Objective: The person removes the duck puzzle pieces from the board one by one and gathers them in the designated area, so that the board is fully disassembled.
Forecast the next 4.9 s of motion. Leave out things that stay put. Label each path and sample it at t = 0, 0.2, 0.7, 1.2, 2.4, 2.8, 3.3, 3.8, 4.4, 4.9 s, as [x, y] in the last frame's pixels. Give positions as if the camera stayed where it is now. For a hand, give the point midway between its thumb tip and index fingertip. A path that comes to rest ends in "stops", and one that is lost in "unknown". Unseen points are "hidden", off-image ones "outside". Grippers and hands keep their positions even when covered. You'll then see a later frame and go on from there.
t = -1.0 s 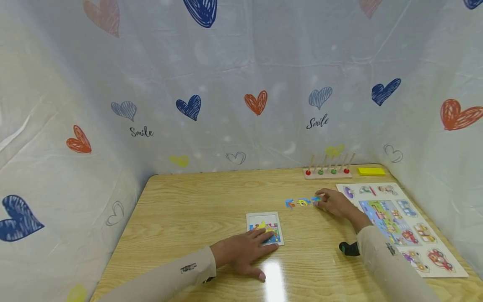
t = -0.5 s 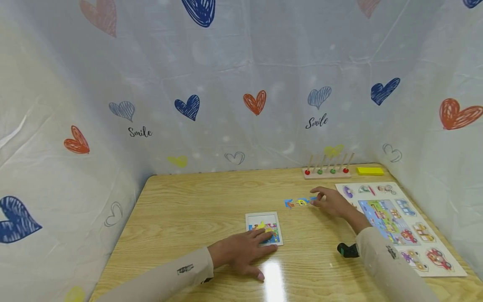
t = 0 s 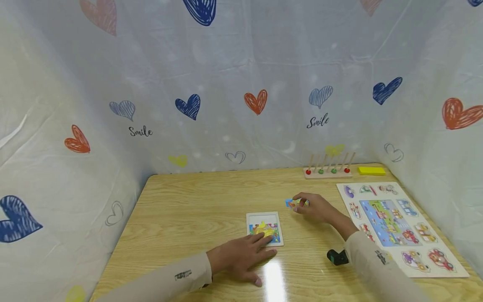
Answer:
blue and orange edge puzzle piece: [254, 227] [254, 227] [254, 227] [254, 227] [254, 227] [253, 227] [254, 227] [258, 221] [266, 218] [272, 213]
right hand: [292, 205] [283, 210] [264, 222] [259, 227] [258, 229] [257, 228] [255, 229] [256, 222] [264, 220] [271, 215]

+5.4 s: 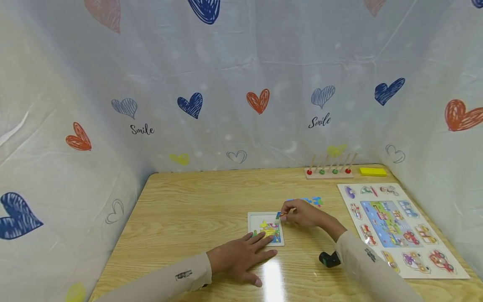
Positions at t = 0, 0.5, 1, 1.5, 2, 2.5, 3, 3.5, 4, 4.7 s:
blue and orange edge puzzle piece: [281, 215] [289, 218] [294, 216] [295, 219] [294, 216] [294, 215] [294, 215] [293, 215] [293, 215] hidden
right hand: [281, 219] [289, 218] [294, 215] [293, 221] [292, 218] [294, 218] [294, 217] [293, 217] [293, 215] [274, 223]

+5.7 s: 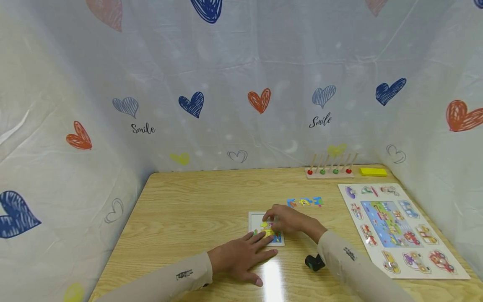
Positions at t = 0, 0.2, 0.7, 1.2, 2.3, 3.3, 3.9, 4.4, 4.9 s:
yellow center puzzle piece: [265, 226] [265, 226] [265, 226] [266, 225] [267, 224] [276, 215] [287, 217] [295, 218] [303, 217]
right hand: [267, 225] [267, 225] [268, 226] [266, 225] [263, 226] [272, 219] [282, 216] [292, 218] [301, 217]

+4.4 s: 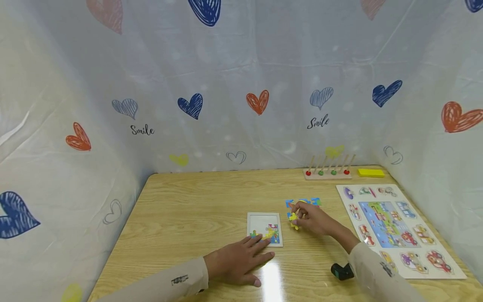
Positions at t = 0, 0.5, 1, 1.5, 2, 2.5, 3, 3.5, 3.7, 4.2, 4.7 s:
yellow center puzzle piece: [294, 219] [301, 218] [306, 217] stops
right hand: [291, 218] [299, 217] [305, 215] [304, 215] [305, 219] [305, 218] [305, 217] [296, 215] [290, 219] [278, 225] [273, 227]

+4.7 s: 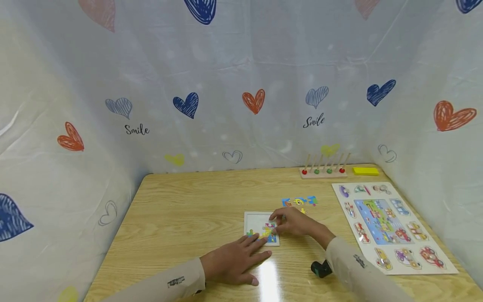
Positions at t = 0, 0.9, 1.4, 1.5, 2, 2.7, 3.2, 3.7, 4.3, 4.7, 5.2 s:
pink and yellow edge puzzle piece: [270, 226] [270, 226] [270, 226] [270, 226] [270, 224] [271, 219] [278, 216] [285, 216] [297, 213] [306, 213] [310, 211]
right hand: [270, 227] [266, 230] [267, 229] [266, 229] [266, 228] [268, 220] [274, 215] [281, 215] [294, 211] [301, 212] [308, 210]

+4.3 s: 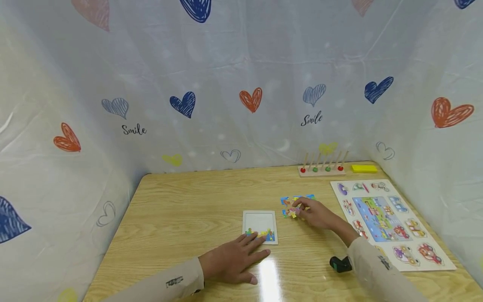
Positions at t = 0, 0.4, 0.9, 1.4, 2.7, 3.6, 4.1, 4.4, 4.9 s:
pink and yellow edge puzzle piece: [295, 211] [304, 212] [309, 209] [314, 209] [318, 213] stops
right hand: [292, 210] [299, 211] [306, 208] [312, 207] [315, 212] [316, 212] [313, 210] [307, 209] [290, 212]

